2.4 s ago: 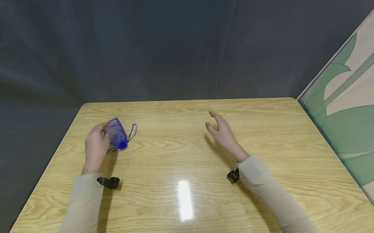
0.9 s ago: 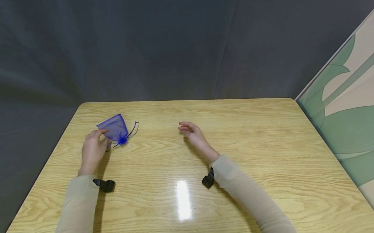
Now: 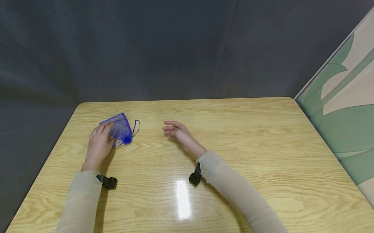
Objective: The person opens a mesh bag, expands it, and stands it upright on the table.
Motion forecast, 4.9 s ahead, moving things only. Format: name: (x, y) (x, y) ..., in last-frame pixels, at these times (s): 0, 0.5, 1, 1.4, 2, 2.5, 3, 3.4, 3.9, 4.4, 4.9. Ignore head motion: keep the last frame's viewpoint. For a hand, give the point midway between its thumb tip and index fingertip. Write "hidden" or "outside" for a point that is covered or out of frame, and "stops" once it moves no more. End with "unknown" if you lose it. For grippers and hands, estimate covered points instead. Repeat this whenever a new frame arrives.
blue mesh drawstring bag: (119, 127) (124, 128) (129, 126) (132, 125) (145, 131) (153, 130) (160, 130) (167, 129) (175, 133) (178, 133) (180, 134)
left hand: (118, 131) (120, 131) (123, 127) (128, 130) (142, 134) (148, 128) (153, 125) (160, 125) (168, 128) (170, 124) (165, 119)
right hand: (170, 127) (165, 129) (162, 126) (158, 124) (158, 125) (165, 126) (175, 124) (181, 124) (184, 119) (189, 120) (190, 121)

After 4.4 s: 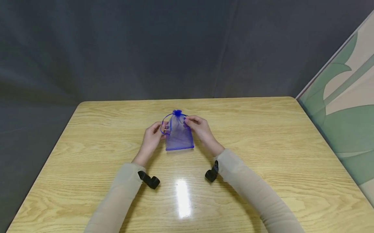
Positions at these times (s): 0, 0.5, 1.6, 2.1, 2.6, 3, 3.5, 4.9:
left hand: (170, 124) (165, 119) (172, 124) (174, 123) (177, 122) (179, 122) stops

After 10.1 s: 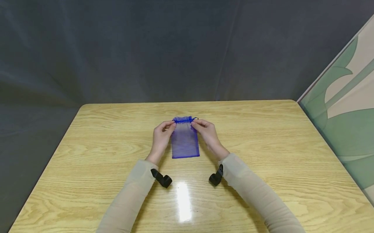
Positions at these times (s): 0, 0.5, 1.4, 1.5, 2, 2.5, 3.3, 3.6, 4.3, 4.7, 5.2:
blue mesh drawstring bag: (185, 138) (185, 137) (185, 135) (185, 135) (183, 137) (187, 137) (184, 133) (187, 130) (184, 127) (187, 131) (184, 129)
left hand: (179, 123) (177, 122) (177, 120) (176, 120) (175, 121) (181, 129) (178, 129) (181, 133) (178, 130) stops
right hand: (196, 122) (198, 121) (200, 120) (200, 119) (199, 121) (202, 120) (198, 130) (201, 126) (197, 130) (199, 128) (199, 131)

